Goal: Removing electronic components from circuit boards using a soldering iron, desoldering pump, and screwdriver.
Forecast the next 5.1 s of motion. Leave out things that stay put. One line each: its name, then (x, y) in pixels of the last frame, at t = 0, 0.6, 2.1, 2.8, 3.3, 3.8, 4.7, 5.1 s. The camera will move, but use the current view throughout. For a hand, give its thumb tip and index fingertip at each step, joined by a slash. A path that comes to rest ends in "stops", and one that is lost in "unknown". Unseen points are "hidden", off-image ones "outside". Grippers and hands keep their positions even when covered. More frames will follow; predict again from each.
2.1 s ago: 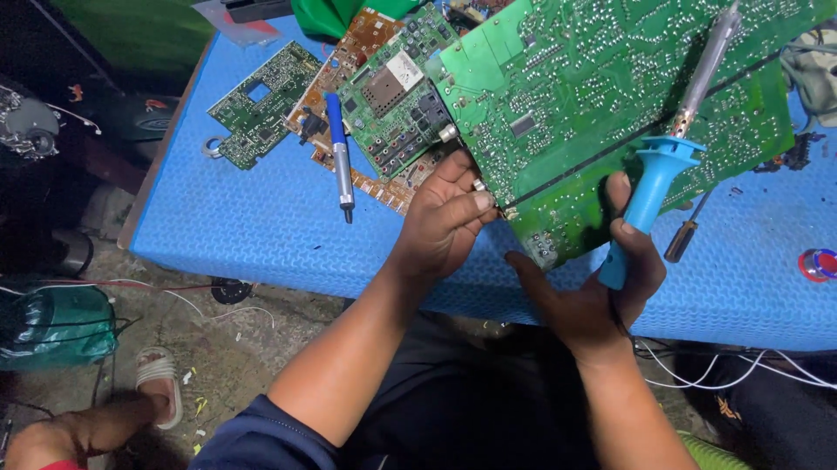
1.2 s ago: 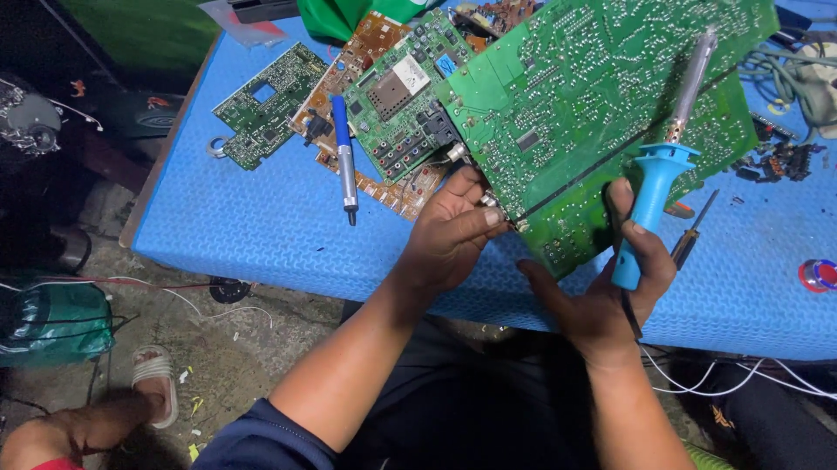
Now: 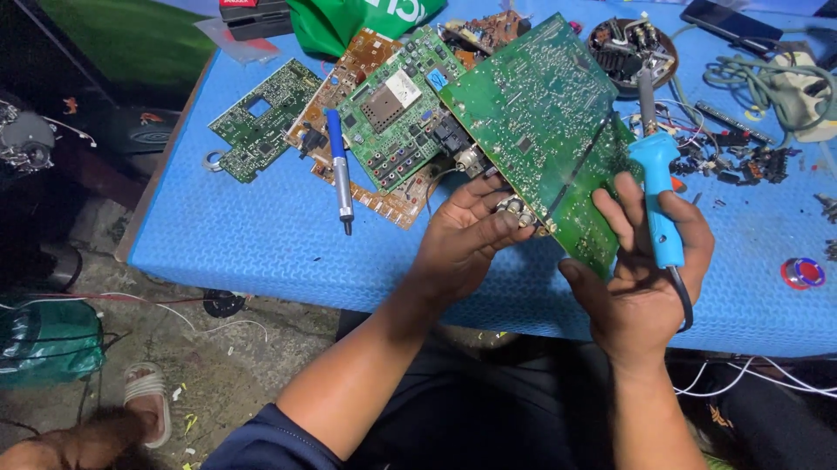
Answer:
large green circuit board: (549, 137) (536, 151) (546, 159) (546, 170) (538, 148) (476, 115) (475, 116) (487, 118)
light blue soldering iron: (654, 157) (597, 159) (645, 251) (608, 220) (618, 211) (604, 218) (797, 97) (632, 218)
left hand: (510, 221)/(501, 184) (489, 236)/(487, 216) (466, 204)/(450, 180) (463, 206)/(449, 169) (457, 210)/(443, 167) (436, 200)/(416, 170) (430, 198)/(406, 154) (437, 199)/(413, 155)
right hand: (567, 263)/(664, 203) (547, 263)/(599, 204) (677, 262)/(672, 254) (551, 272)/(595, 230) (558, 245)/(604, 215) (601, 239)/(610, 225) (800, 122)/(784, 109) (663, 228)/(649, 212)

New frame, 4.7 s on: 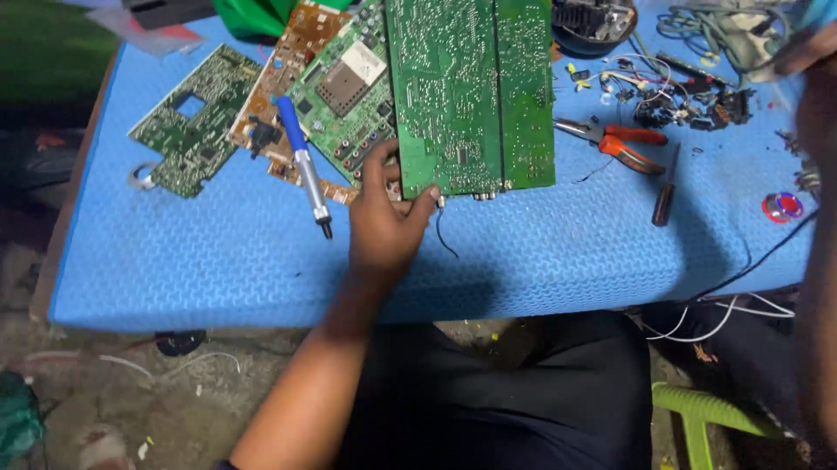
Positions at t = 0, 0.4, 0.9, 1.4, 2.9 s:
light blue soldering iron: (804, 26) (638, 177) (611, 194) (617, 201) (563, 212)
left hand: (428, 187)/(393, 140) (437, 187)/(404, 140) (440, 189)/(430, 186) (448, 184)/(429, 204) (553, 256)/(560, 249)
right hand: (812, 52)/(788, 41) (672, 183)/(653, 169) (638, 207)/(621, 182) (641, 210)/(625, 189) (587, 249)/(591, 229)

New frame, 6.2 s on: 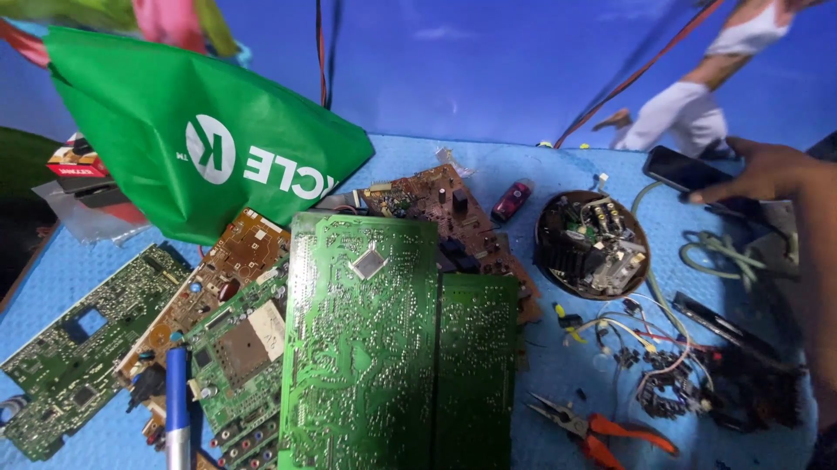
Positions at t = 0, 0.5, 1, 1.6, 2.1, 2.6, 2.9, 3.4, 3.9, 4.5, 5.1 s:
blue and silver desoldering pump: (177, 424) (177, 424) (177, 424) (177, 424) (177, 422) (109, 466) outside outside outside outside outside
right hand: (689, 196)/(726, 133) outside outside outside outside outside outside outside outside outside outside

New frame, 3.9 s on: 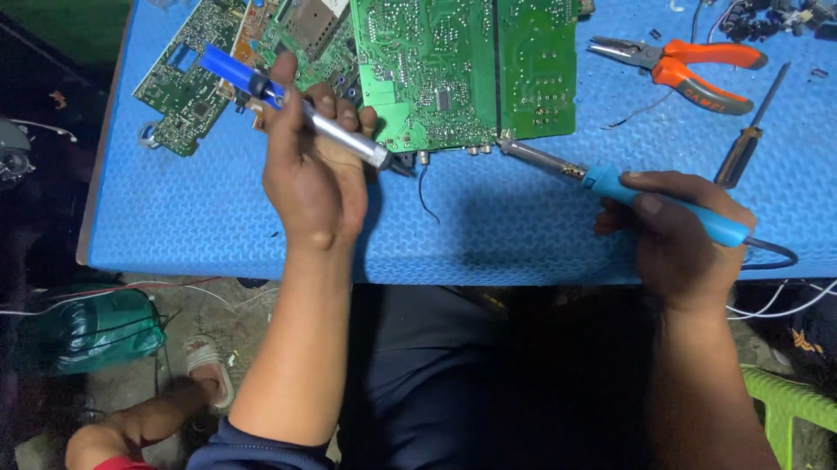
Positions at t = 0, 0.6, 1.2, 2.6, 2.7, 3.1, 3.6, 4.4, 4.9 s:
light blue soldering iron: (608, 183) (595, 182) (594, 176) (580, 195) (579, 197) (582, 192) (590, 178) (586, 183) (583, 185)
blue and silver desoldering pump: (311, 115) (301, 125) (293, 142) (281, 141) (285, 141) (344, 132) (354, 140) stops
left hand: (289, 95)/(293, 56) (278, 110)/(284, 73) (265, 126)/(276, 90) (260, 125)/(269, 94) (265, 125)/(272, 90) (391, 143)/(357, 103) (390, 148)/(365, 112) stops
right hand: (642, 209)/(628, 180) (626, 200)/(615, 179) (621, 194)/(617, 173) (595, 218)/(607, 198) (595, 218)/(606, 199) (600, 211)/(609, 191) (612, 208)/(613, 178) (610, 213)/(612, 182) (608, 216)/(610, 186)

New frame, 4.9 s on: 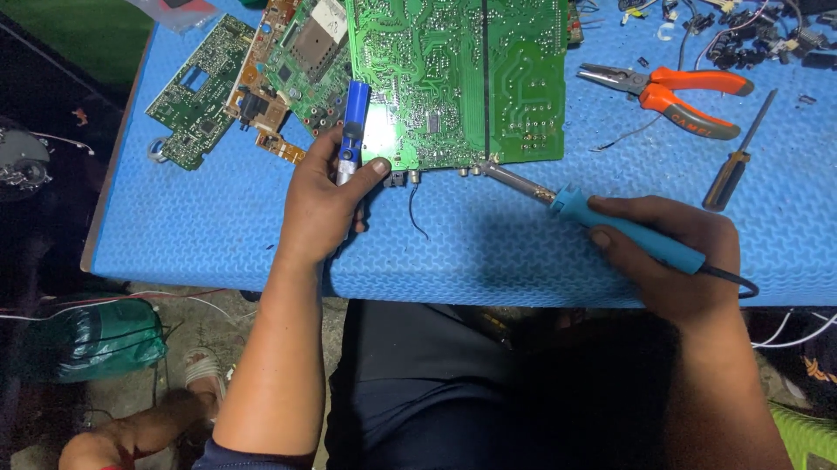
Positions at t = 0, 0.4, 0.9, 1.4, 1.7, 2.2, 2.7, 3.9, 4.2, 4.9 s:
light blue soldering iron: (573, 205) (573, 208) (568, 214) (564, 217) stops
blue and silver desoldering pump: (349, 157) (349, 156) (349, 156) (349, 156) (349, 157) (349, 157) (349, 156) (338, 103) (395, 103) (400, 92)
left hand: (384, 164)/(364, 130) (384, 164)/(365, 129) (384, 164)/(365, 131) (385, 164)/(366, 132) (385, 163)/(367, 131) (385, 163)/(368, 133) (385, 163)/(370, 138) (334, 84)/(354, 59) (349, 71)/(410, 103) (425, 78)/(428, 76)
right hand: (597, 236)/(600, 206) (598, 235)/(600, 206) (587, 248)/(592, 214) (581, 253)/(589, 221) (575, 258)/(588, 225) (574, 259)/(587, 226) (576, 257)/(586, 223) stops

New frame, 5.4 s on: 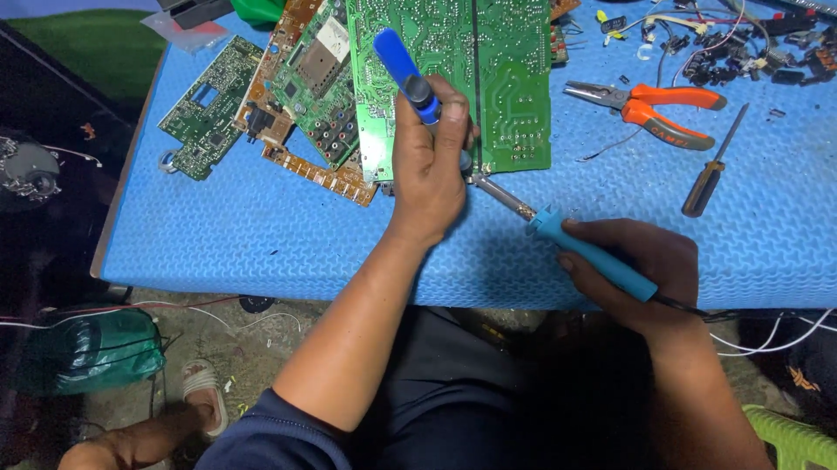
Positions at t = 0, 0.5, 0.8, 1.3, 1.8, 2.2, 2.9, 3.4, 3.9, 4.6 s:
large green circuit board: (456, 72) (456, 72) (456, 72) (456, 72) (456, 72) (456, 72) (456, 72) (450, 94) (448, 69) (447, 81)
light blue soldering iron: (549, 225) (548, 224) (562, 218) (560, 217) (556, 221) (556, 218) (557, 218) (564, 209) (567, 197) (572, 190)
blue and silver desoldering pump: (429, 112) (468, 121) (385, 94) (379, 106) (350, 108) (313, 124) (370, 130) (391, 149) stops
left hand: (454, 105)/(458, 100) (495, 130)/(500, 118) (404, 81)/(415, 76) (387, 93)/(404, 87) (301, 86)/(372, 95) (202, 63)/(322, 153) (391, 121)/(400, 121) (424, 169)/(398, 125) stops
right hand: (565, 260)/(571, 228) (564, 259)/(569, 227) (583, 252)/(590, 222) (581, 247)/(585, 219) (575, 253)/(578, 221) (577, 251)/(579, 220) (579, 250)/(579, 218) (586, 241)/(587, 208) (596, 222)/(587, 192) (601, 214)/(594, 187)

